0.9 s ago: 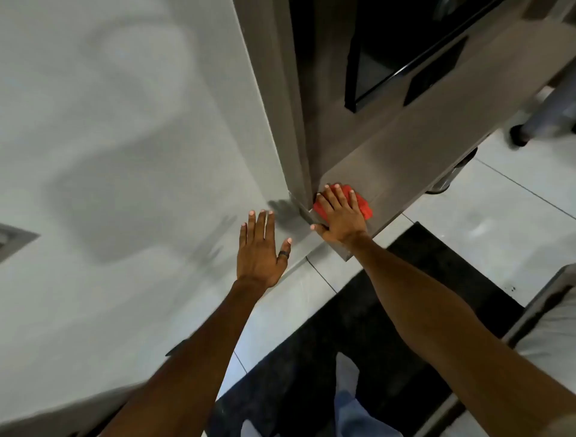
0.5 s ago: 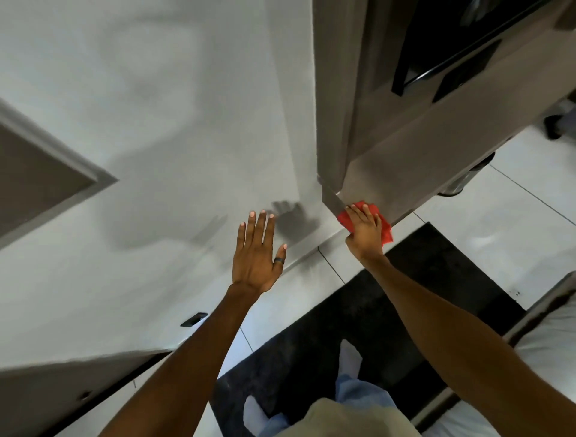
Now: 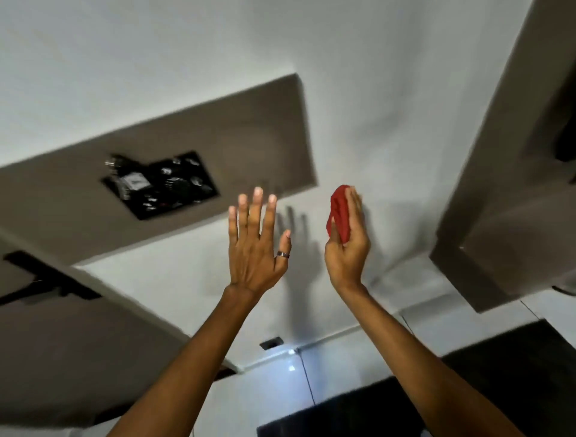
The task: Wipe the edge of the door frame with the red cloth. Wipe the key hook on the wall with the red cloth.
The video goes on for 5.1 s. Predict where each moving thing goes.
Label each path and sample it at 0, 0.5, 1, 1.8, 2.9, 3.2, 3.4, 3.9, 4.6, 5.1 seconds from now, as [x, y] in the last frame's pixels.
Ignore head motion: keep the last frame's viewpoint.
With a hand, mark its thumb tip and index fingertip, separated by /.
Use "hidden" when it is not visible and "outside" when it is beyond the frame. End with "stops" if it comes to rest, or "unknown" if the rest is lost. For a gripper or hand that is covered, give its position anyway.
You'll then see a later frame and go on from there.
red cloth: [339, 214] [182, 168] [179, 170] [187, 176] [187, 178] [176, 154] [191, 178] [153, 187] [159, 198] [161, 199]
left hand: [274, 226]/[253, 193] [96, 199]/[46, 169] [105, 190]/[61, 162] [102, 192]/[59, 164] [103, 196]/[64, 169] [99, 191]/[60, 163] [105, 193]/[64, 165] [97, 197]/[55, 168] stops
right hand: [331, 222]/[343, 191] [155, 198]/[159, 155] [163, 178]/[150, 145] [166, 184]/[163, 156] [170, 196]/[161, 169] [155, 175]/[147, 146] [175, 194]/[167, 173] [130, 210]/[122, 185] [143, 214]/[137, 191] [147, 218]/[130, 198]

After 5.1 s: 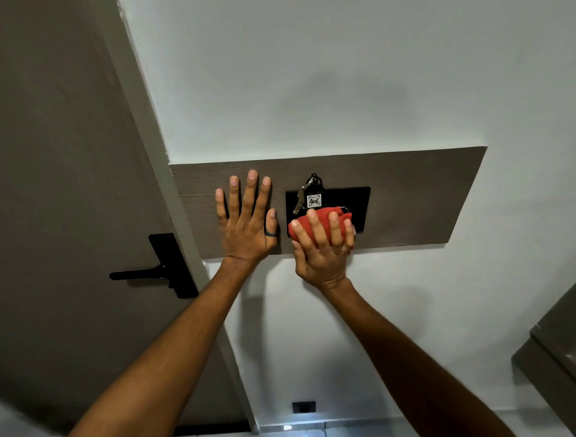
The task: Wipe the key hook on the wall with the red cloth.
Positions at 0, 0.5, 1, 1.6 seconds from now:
red cloth: [321, 223] [324, 227] [359, 214] [371, 228]
left hand: [268, 207]/[258, 176] [268, 209]/[257, 179] [270, 208]/[258, 178] [275, 230]/[259, 203]
right hand: [297, 237]/[300, 216] [307, 236]/[305, 218] [335, 226]/[337, 204] [362, 241]/[360, 219]

